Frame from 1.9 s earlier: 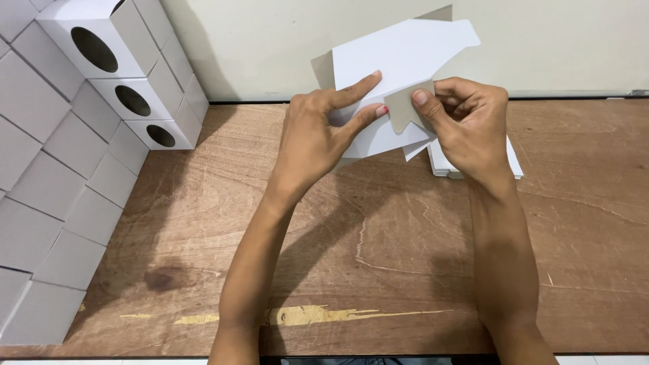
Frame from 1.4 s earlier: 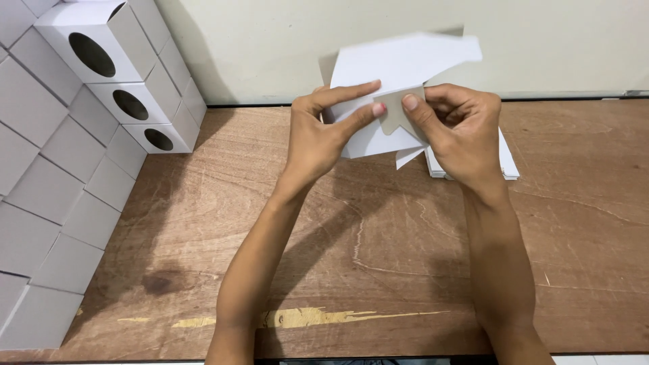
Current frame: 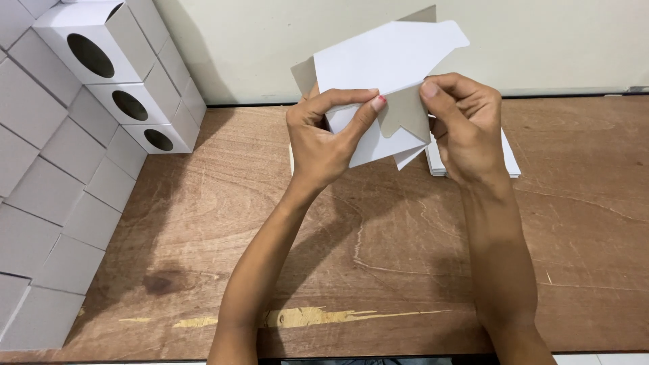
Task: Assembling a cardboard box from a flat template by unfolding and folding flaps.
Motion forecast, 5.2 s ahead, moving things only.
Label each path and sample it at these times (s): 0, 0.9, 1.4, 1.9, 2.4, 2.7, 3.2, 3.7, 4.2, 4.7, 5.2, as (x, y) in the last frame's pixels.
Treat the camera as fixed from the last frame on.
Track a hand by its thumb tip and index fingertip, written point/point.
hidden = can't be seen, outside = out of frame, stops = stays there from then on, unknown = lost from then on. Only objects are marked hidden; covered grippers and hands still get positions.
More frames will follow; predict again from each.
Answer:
white cardboard box template with oval window: (377, 86) (371, 84) (362, 79) (348, 68) (342, 66) (337, 57) (421, 55) (440, 65) (370, 57) (367, 62) (355, 63)
left hand: (385, 101)/(377, 87) (379, 97)/(372, 85) (362, 92)/(355, 79) (344, 90)/(339, 82) (337, 95)/(330, 88) (342, 112)/(333, 105) (404, 123)/(414, 125) (281, 72)/(380, 71) (335, 89)/(330, 63) (348, 98)/(351, 94) (342, 94)/(334, 78)
right hand: (430, 85)/(419, 89) (422, 85)/(412, 88) (418, 93)/(408, 99) (411, 104)/(407, 112) (407, 107)/(405, 122) (420, 115)/(403, 108) (464, 77)/(468, 47) (498, 99)/(504, 62) (480, 99)/outside (453, 70)/(496, 42) (428, 119)/(437, 87)

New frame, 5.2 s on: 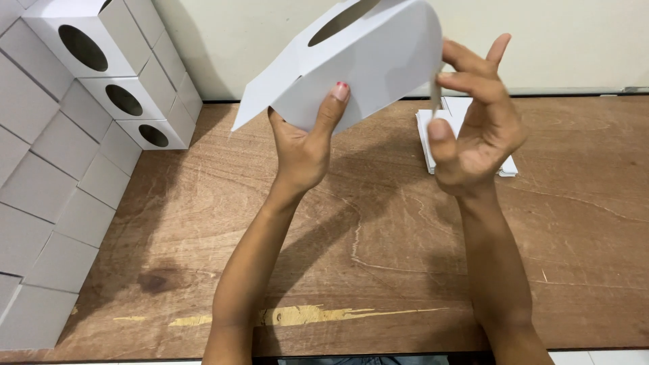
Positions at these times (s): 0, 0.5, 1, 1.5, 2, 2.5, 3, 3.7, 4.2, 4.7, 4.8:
white cardboard box template with oval window: (357, 61) (344, 59) (342, 61) (363, 65) (377, 72) (378, 71) (361, 66) (360, 67) (354, 66) (345, 60) (346, 62)
left hand: (343, 92)/(335, 75) (387, 117)/(370, 101) (379, 102)/(343, 75) (387, 113)/(359, 82) (391, 125)/(373, 99) (389, 127)/(374, 94) (382, 115)/(358, 87) (385, 110)/(359, 83) (379, 104)/(351, 74) (372, 97)/(342, 78) (371, 98)/(340, 73)
right hand: (431, 119)/(440, 86) (397, 99)/(403, 95) (403, 105)/(418, 106) (442, 88)/(438, 71) (451, 90)/(453, 95) (458, 95)/(460, 93) (437, 91)/(438, 88) (434, 95)/(435, 100) (429, 90)/(426, 98) (418, 89)/(414, 99) (417, 93)/(415, 99)

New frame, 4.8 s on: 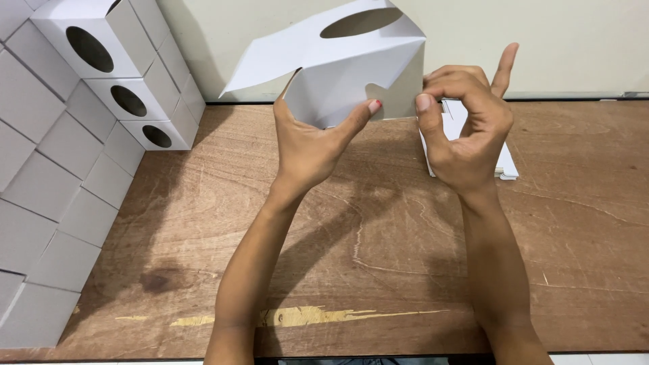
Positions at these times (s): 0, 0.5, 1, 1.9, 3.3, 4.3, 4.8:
white cardboard box template with oval window: (351, 66) (346, 64) (346, 62) (388, 80) (366, 98) (356, 110) (369, 122)
left hand: (376, 101)/(345, 77) (372, 98)/(342, 79) (373, 103)/(347, 89) (393, 126)/(391, 111) (356, 98)/(356, 75) (378, 106)/(372, 83) (390, 127)/(390, 100)
right hand: (421, 97)/(418, 103) (417, 97)/(418, 107) (420, 92)/(418, 110) (461, 86)/(458, 89) (426, 94)/(430, 80) (385, 117)/(406, 93) (428, 104)/(424, 98)

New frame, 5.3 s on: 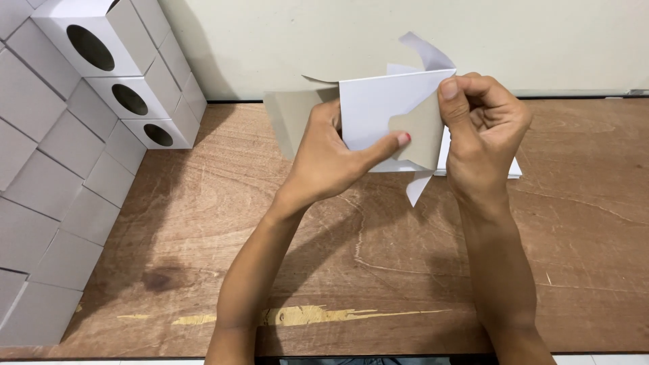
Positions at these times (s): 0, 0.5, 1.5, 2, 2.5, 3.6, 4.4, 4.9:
white cardboard box template with oval window: (385, 122) (380, 120) (378, 119) (382, 119) (378, 126) (375, 107) (360, 90) (356, 86)
left hand: (407, 137)/(396, 114) (398, 123)/(391, 113) (404, 107)/(383, 126) (400, 104)/(378, 125) (397, 97)/(370, 120) (407, 108)/(379, 114) (395, 84)/(367, 106) (390, 74)/(362, 101)
right hand: (446, 82)/(442, 87) (437, 82)/(429, 86) (438, 79)/(431, 93) (445, 72)/(433, 81) (419, 101)/(404, 116) (430, 78)/(425, 81) (413, 84)/(405, 94) (408, 87)/(402, 103)

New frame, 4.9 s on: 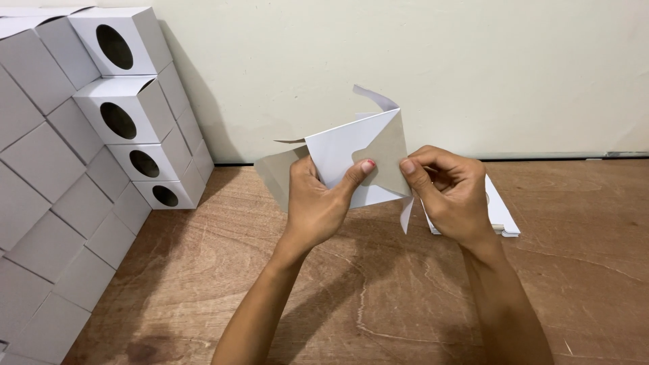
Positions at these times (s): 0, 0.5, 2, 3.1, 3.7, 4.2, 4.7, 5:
white cardboard box template with oval window: (355, 160) (352, 157) (355, 144) (363, 152) (363, 179) (352, 170) (357, 175) (363, 177)
left hand: (385, 151)/(361, 173) (381, 151)/(362, 169) (328, 135)/(348, 140) (307, 155)/(330, 130) (300, 162)/(337, 131) (297, 156)/(323, 118) (300, 158)/(312, 144) (310, 157)/(330, 133)
right hand: (402, 160)/(398, 174) (399, 155)/(396, 172) (386, 171)/(407, 126) (426, 207)/(429, 170) (425, 182)/(423, 150) (417, 172)/(422, 156) (394, 193)/(401, 169) (398, 187)/(409, 168)

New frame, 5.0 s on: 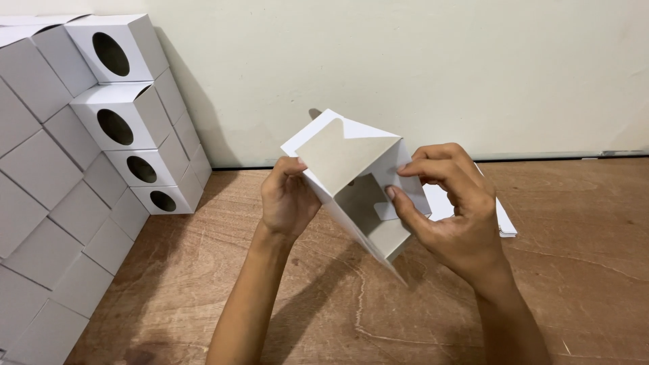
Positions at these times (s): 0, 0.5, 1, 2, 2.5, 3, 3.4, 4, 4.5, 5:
white cardboard box template with oval window: (357, 180) (374, 191) (399, 147) (392, 143) (388, 148) (378, 150) (376, 146) (352, 161) (350, 181) (352, 183)
left hand: (304, 161)/(325, 137) (316, 133)/(344, 165) (331, 163)/(345, 148) (372, 160)/(328, 142) (389, 165)/(379, 150) (358, 161)/(346, 117) (361, 156)/(346, 116) (332, 133)/(329, 155) (316, 139)/(324, 166) (342, 154)/(345, 177)
right hand: (391, 190)/(402, 171) (396, 184)/(411, 141) (427, 139)/(458, 117) (414, 153)/(459, 128) (405, 163)/(444, 125) (383, 170)/(425, 128) (377, 171)/(421, 117) (398, 159)/(396, 146) (370, 204)/(368, 162) (365, 186)/(374, 171)

